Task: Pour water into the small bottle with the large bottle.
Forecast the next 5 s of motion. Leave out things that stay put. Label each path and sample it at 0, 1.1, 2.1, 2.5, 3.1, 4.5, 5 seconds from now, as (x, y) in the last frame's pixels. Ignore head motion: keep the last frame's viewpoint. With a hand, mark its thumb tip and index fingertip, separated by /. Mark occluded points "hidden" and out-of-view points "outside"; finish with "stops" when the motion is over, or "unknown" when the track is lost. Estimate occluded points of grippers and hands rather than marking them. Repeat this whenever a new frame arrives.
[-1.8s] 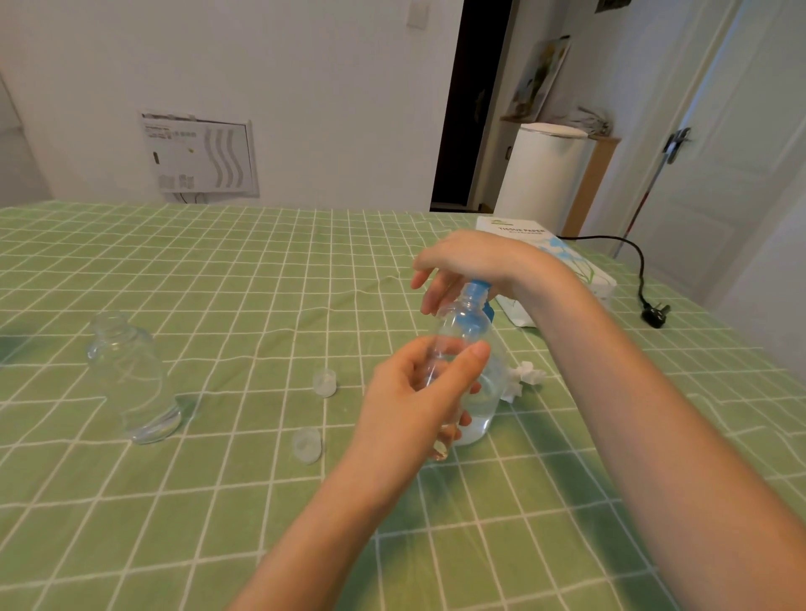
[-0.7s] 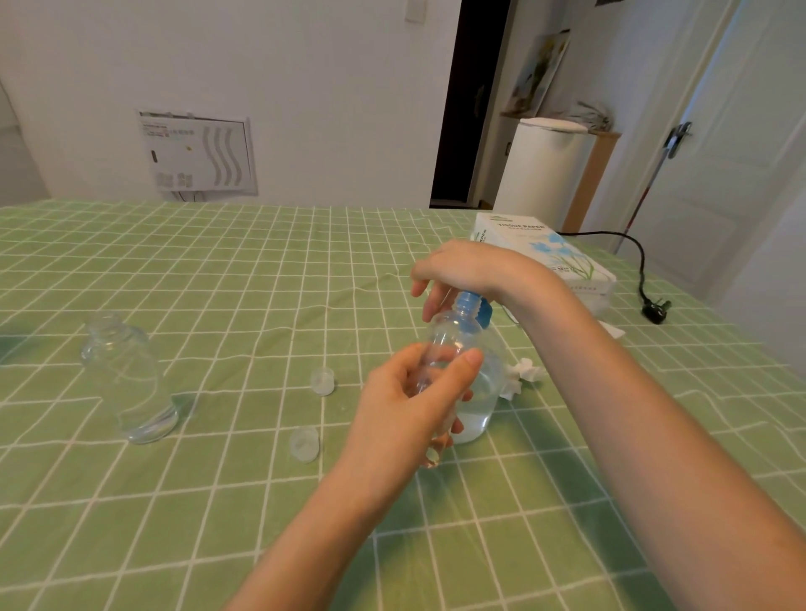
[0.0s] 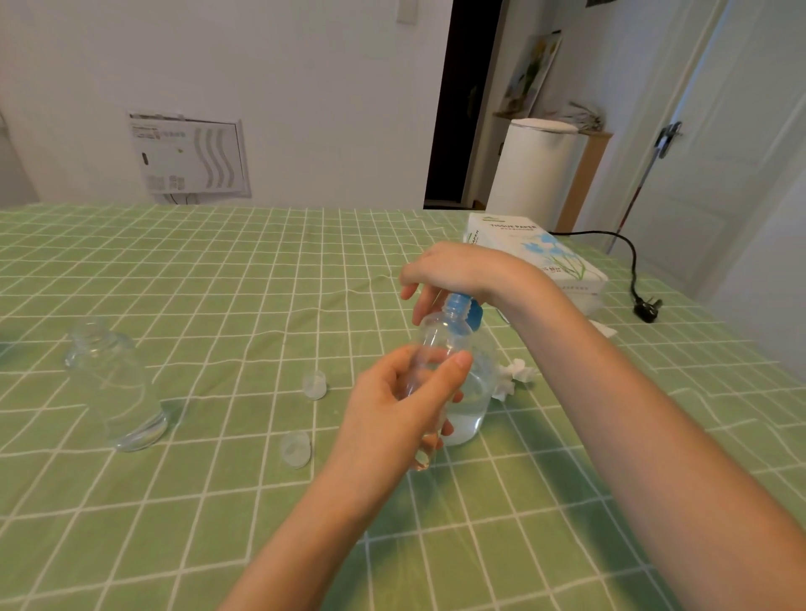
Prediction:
right hand: (399, 280)/(401, 301) (398, 259)/(407, 270) (395, 271)/(394, 285) (394, 278)/(399, 284) (394, 277)/(396, 288) (394, 263)/(399, 274) (396, 274)/(401, 286)

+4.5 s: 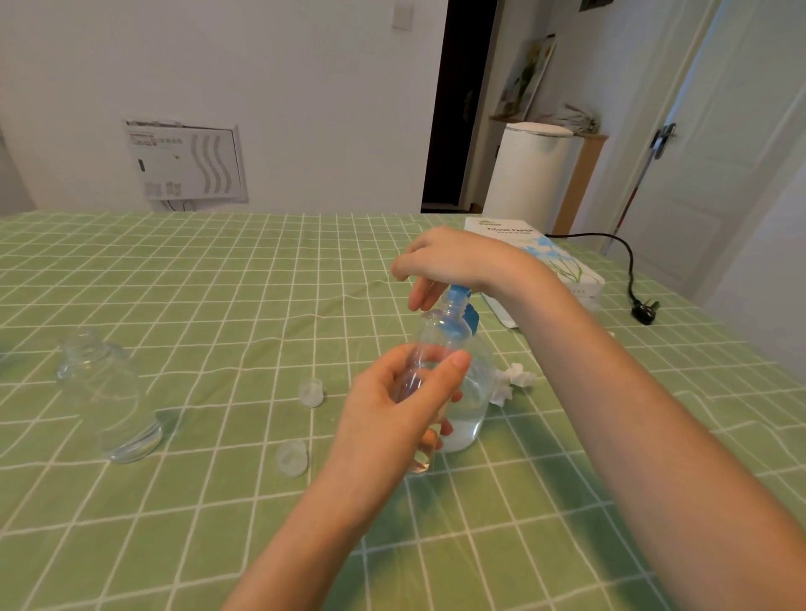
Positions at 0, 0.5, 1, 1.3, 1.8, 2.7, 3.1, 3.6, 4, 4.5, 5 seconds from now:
right hand: (389, 270)/(395, 280) (392, 281)/(397, 292) (390, 279)/(400, 284) (389, 285)/(392, 291) (374, 234)/(389, 260) (381, 261)/(396, 289) (375, 257)/(396, 287) (375, 270)/(399, 291) (376, 259)/(394, 284) (379, 275)/(398, 292) (375, 265)/(391, 280)

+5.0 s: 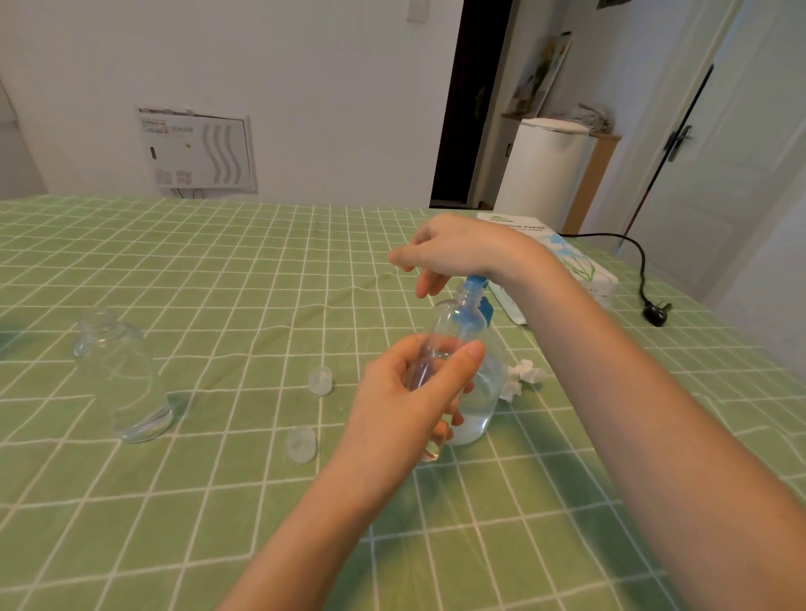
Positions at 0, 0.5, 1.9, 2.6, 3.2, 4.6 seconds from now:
right hand: (389, 254)/(404, 271) (389, 265)/(408, 277) (393, 257)/(403, 282) (416, 248)/(404, 269) (402, 240)/(409, 259) (390, 263)/(402, 291)

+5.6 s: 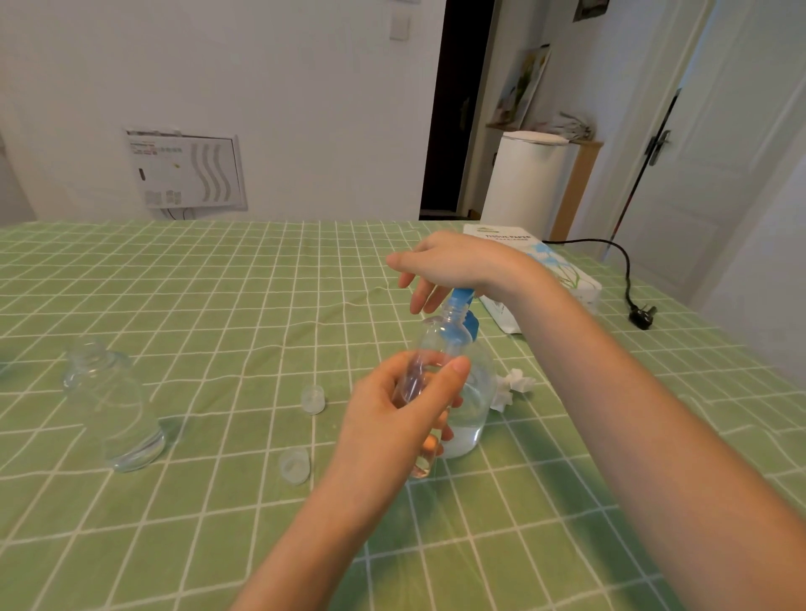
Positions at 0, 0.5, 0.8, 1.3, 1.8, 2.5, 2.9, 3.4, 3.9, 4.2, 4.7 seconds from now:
right hand: (386, 256)/(400, 287) (392, 291)/(401, 310) (392, 292)/(401, 310) (394, 279)/(399, 296) (391, 293)/(398, 297) (392, 288)/(400, 291) (392, 293)/(400, 296) (390, 278)/(402, 283) (385, 299)/(391, 303) (383, 293)/(388, 295) (385, 279)/(387, 284)

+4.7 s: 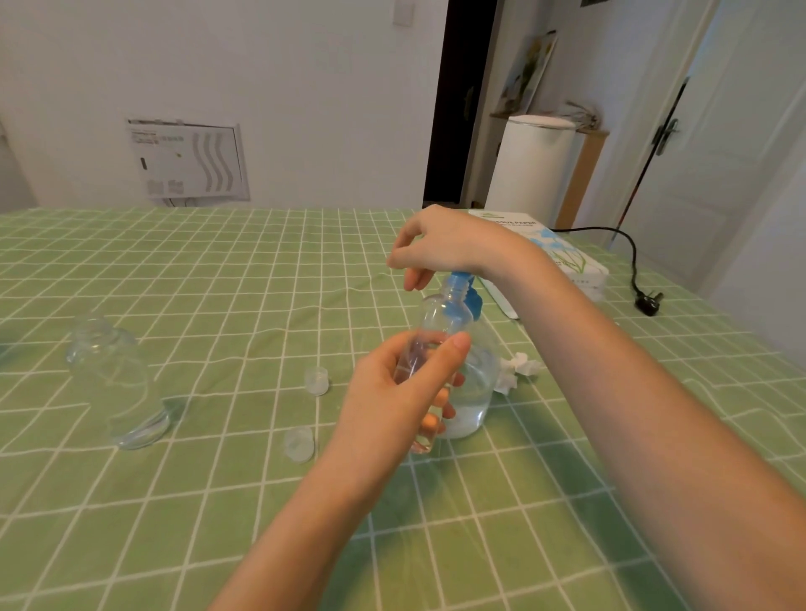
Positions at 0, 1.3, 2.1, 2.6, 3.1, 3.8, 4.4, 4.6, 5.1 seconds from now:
right hand: (389, 259)/(391, 265) (383, 273)/(386, 278) (392, 255)/(395, 264) (391, 275)/(393, 281) (392, 259)/(394, 267) (398, 243)/(401, 254) (394, 269)/(400, 277) (398, 244)/(400, 256) (394, 272)/(400, 280)

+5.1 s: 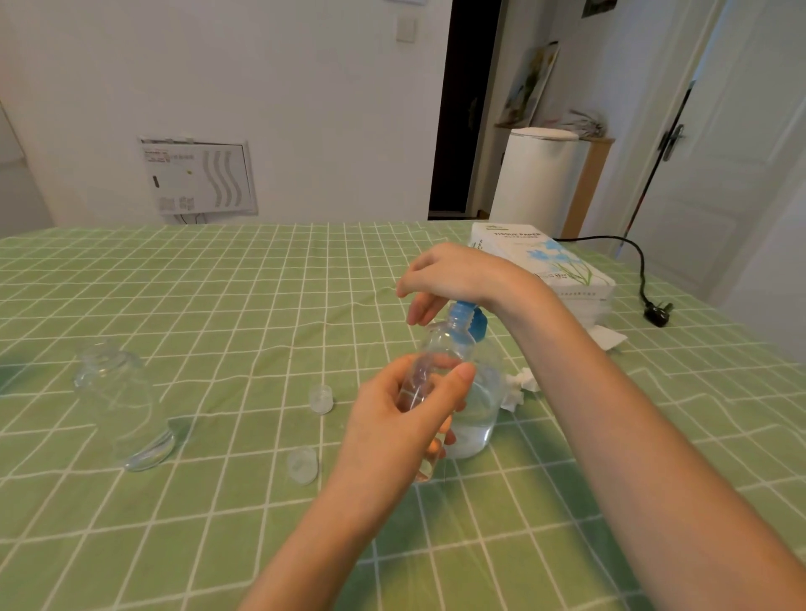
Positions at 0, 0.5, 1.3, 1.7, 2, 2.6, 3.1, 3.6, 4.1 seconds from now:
right hand: (397, 290)/(404, 297) (401, 269)/(410, 275) (401, 267)/(408, 276) (402, 289)/(412, 292) (401, 284)/(413, 289) (392, 284)/(402, 300) (399, 270)/(411, 275) (396, 290)/(406, 296) (416, 244)/(401, 259)

